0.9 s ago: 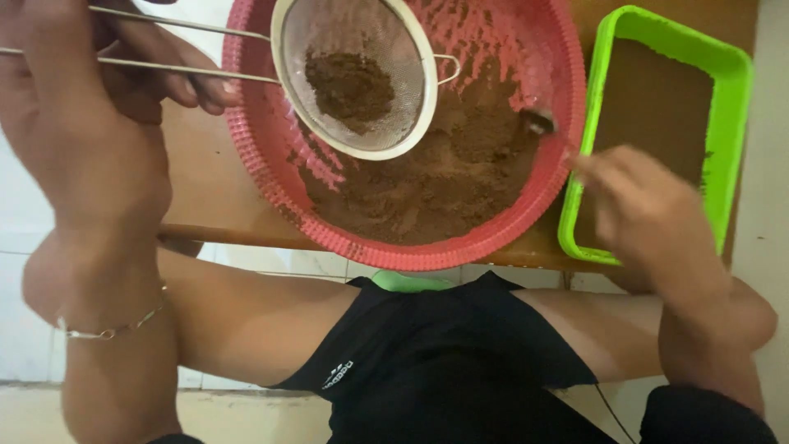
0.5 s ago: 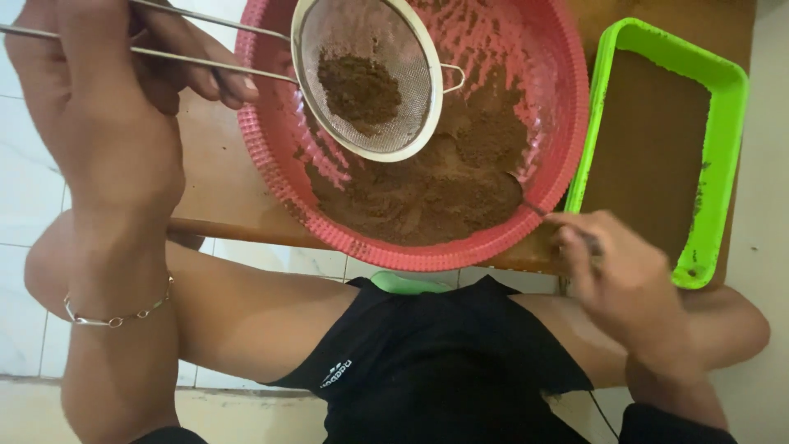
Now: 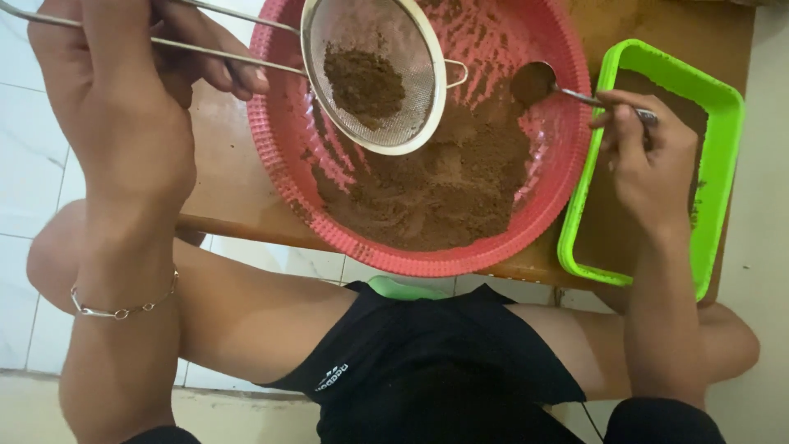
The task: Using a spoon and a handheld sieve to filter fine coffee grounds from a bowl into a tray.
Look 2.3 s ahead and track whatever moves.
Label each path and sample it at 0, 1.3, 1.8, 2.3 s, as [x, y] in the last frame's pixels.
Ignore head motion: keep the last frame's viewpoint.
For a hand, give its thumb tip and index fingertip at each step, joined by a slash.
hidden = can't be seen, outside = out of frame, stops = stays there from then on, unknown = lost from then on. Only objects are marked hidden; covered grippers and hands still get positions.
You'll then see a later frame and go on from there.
metal mesh sieve: [370, 72] [361, 78] [362, 70] [367, 52]
metal spoon: [570, 92] [544, 184] [557, 149] [560, 90]
left hand: outside/[202, 31] outside/[197, 22] outside/[185, 7] outside/[190, 17]
right hand: [617, 109]/[603, 93] [599, 220]/[589, 196] [608, 183]/[596, 162] [608, 125]/[593, 109]

